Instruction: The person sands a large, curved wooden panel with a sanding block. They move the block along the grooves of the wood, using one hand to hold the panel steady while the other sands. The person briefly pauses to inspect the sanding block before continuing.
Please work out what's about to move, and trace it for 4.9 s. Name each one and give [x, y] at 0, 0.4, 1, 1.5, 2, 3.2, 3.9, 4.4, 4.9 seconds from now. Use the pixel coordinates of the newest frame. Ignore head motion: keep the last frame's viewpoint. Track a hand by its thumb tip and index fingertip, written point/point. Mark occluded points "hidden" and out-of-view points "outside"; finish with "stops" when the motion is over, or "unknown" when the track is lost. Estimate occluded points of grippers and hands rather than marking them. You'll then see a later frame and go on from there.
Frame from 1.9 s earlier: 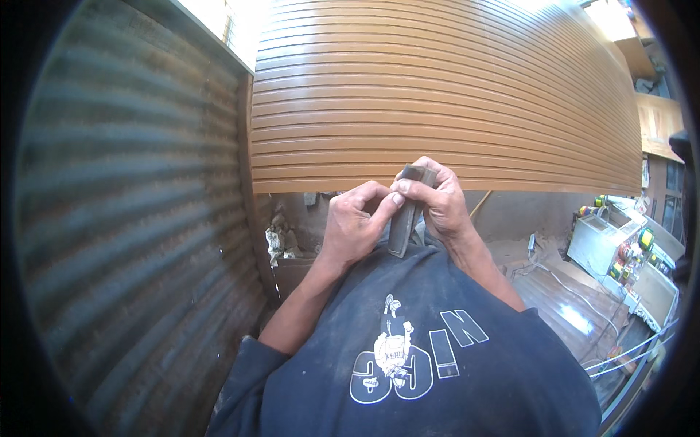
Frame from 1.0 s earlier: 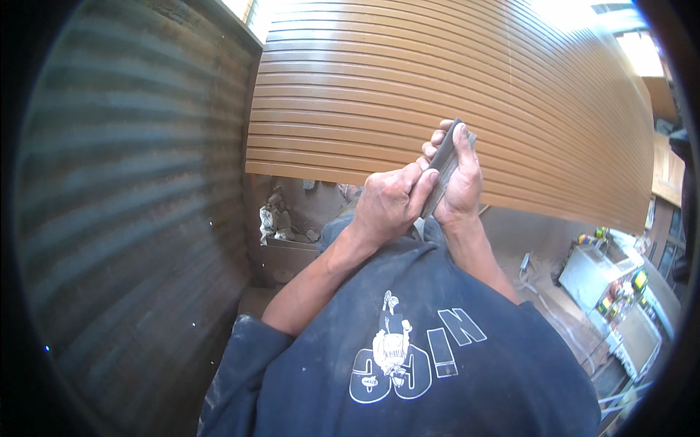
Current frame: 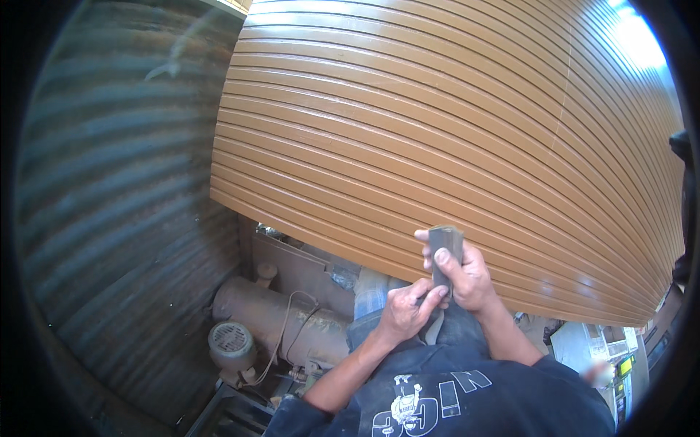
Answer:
folded gray sandpaper block: [445, 258] [436, 214] [442, 213] [448, 206] [364, 175] [298, 146] [479, 222] [514, 237] [501, 239]
left hand: [447, 293]/[441, 288] [283, 208]/[274, 197] [256, 179]/[236, 167] [255, 178]/[235, 165] [260, 177]/[238, 165] [272, 173]/[248, 161] [253, 173]/[232, 162] [246, 170]/[223, 163] [238, 167]/[216, 161]
right hand: [435, 252]/[423, 233] [440, 216]/[433, 205] [447, 219]/[437, 208] [456, 212]/[444, 201] [368, 178]/[357, 170] [293, 152]/[293, 146] [470, 223]/[468, 217] [512, 240]/[509, 234] [504, 238]/[501, 232]

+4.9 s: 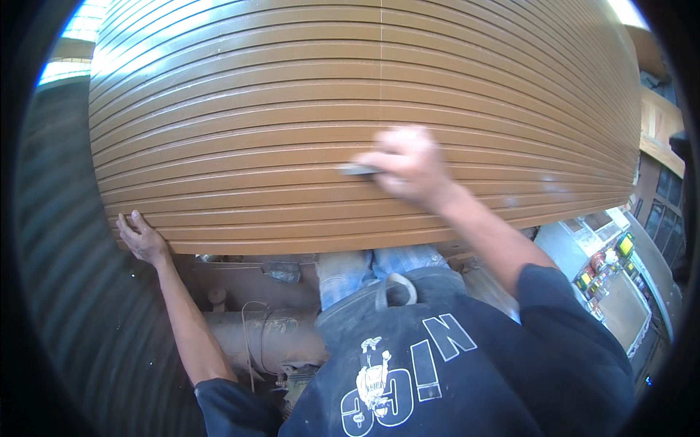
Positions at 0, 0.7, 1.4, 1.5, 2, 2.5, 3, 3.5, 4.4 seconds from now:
folded gray sandpaper block: [364, 170] [473, 170] [533, 172] [546, 174] [401, 163] [341, 172] [499, 173] [531, 172] [504, 173]
left hand: [133, 211]/[119, 214] [129, 210]/[118, 213] [140, 215]/[130, 221] [146, 216]/[135, 221] [160, 214]/[145, 221] [153, 212]/[141, 219] [198, 214]/[175, 221] [204, 213]/[179, 221] [196, 211]/[176, 221]
right hand: [370, 168]/[358, 164] [177, 180]/[184, 177] [537, 173]/[530, 168] [546, 176]/[541, 169] [409, 163]/[398, 162] [369, 173]/[360, 173] [508, 170]/[499, 167] [526, 170]/[519, 170] [512, 169]/[510, 169]

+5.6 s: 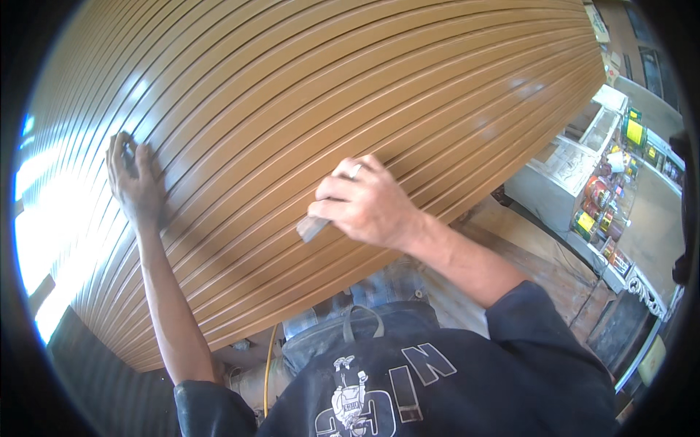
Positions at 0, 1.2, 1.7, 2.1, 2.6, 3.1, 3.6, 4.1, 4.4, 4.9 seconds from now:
folded gray sandpaper block: [316, 224] [441, 135] [531, 79] [445, 126] [557, 68] [592, 51] [598, 48] [581, 53] [563, 66] [476, 112]
left hand: [141, 145]/[121, 135] [182, 86]/[158, 84] [266, 29]/[243, 18] [247, 37]/[227, 27] [254, 44]/[215, 56] [380, 37]/[329, 38] [350, 52]/[307, 53] [350, 52]/[309, 51] [390, 42]/[348, 33] [435, 49]/[400, 34]
right hand: [327, 199]/[325, 206] [448, 128]/[444, 134] [531, 76]/[530, 75] [446, 120]/[446, 123] [558, 65]/[558, 63] [591, 51]/[590, 47] [593, 45]/[592, 42] [582, 54]/[582, 52] [563, 65]/[563, 61] [483, 106]/[480, 105]

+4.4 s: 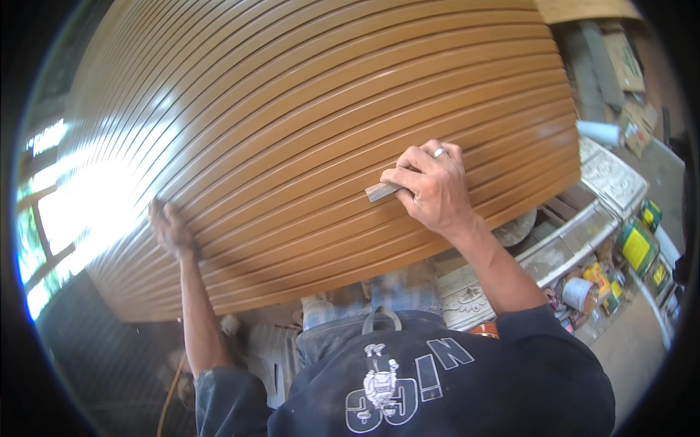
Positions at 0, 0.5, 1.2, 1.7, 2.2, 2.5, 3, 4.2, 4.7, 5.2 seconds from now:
folded gray sandpaper block: [386, 189] [217, 257] [219, 256] [544, 126] [580, 135] [540, 134] [527, 131] [403, 215] [312, 217] [221, 217]
left hand: [167, 205]/[152, 199] [156, 232]/[153, 215] [171, 267]/[164, 257] [224, 121]/[212, 100] [220, 106]/[201, 92] [219, 108]/[200, 93] [221, 110]/[200, 94] [236, 181]/[222, 148] [123, 222]/[112, 207] [112, 183]/[102, 164]
right hand: [394, 183]/[388, 180] [225, 252]/[220, 252] [222, 251]/[228, 249] [552, 127]/[544, 121] [581, 126]/[605, 122] [553, 123]/[571, 127] [551, 122]/[560, 127] [428, 195]/[445, 197] [427, 203]/[442, 209] [226, 208]/[241, 207]

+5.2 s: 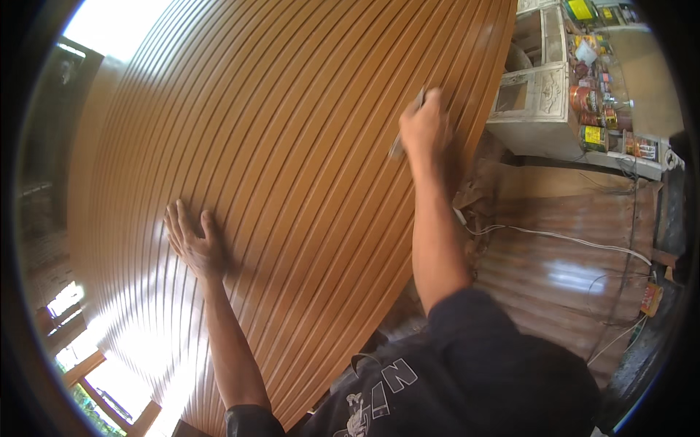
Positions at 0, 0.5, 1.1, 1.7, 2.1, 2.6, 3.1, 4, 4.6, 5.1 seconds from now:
folded gray sandpaper block: [406, 128] [394, 161] [355, 240] [393, 189] [337, 288] [290, 364] [344, 275] [259, 389] [266, 396] [264, 400]
left hand: [207, 212]/[177, 202] [212, 203]/[182, 192] [221, 192]/[188, 178] [230, 233]/[198, 206] [191, 366]/[174, 355] [189, 384]/[178, 380] [188, 385]/[177, 380] [270, 407]/[251, 401] [267, 400]/[262, 396] [267, 407]/[263, 403]
right hand: [417, 98]/[426, 96] [403, 139]/[412, 137] [367, 215]/[376, 215] [399, 163]/[412, 158] [342, 271]/[355, 267] [292, 355]/[298, 354] [345, 264]/[362, 256] [251, 379]/[267, 370] [274, 397]/[266, 394] [273, 399]/[266, 399]

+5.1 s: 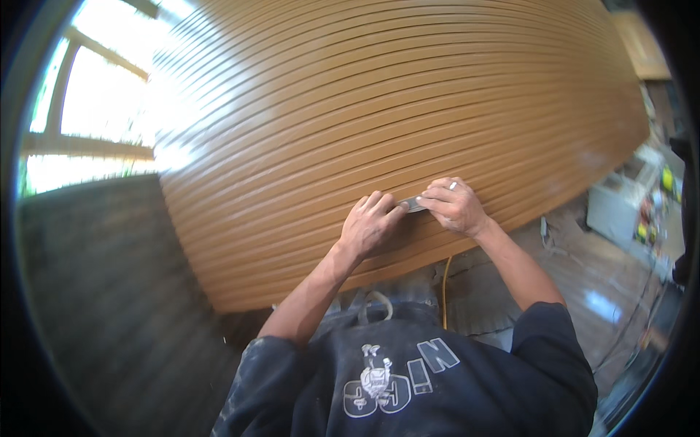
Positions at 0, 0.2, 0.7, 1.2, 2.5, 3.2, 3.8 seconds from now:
folded gray sandpaper block: [412, 204] [408, 203] [373, 203] [363, 207] [515, 174] [340, 221] [508, 179]
left hand: [396, 221]/[404, 209] [391, 219]/[401, 205] [356, 216]/[364, 205] [353, 216]/[357, 206] [508, 185]/[507, 177] [331, 229]/[334, 220] [498, 191]/[504, 180]
right hand: [430, 208]/[423, 202] [424, 207]/[416, 200] [388, 207]/[383, 201] [380, 209]/[378, 204] [520, 179]/[515, 173] [358, 221]/[349, 216] [515, 184]/[510, 177]

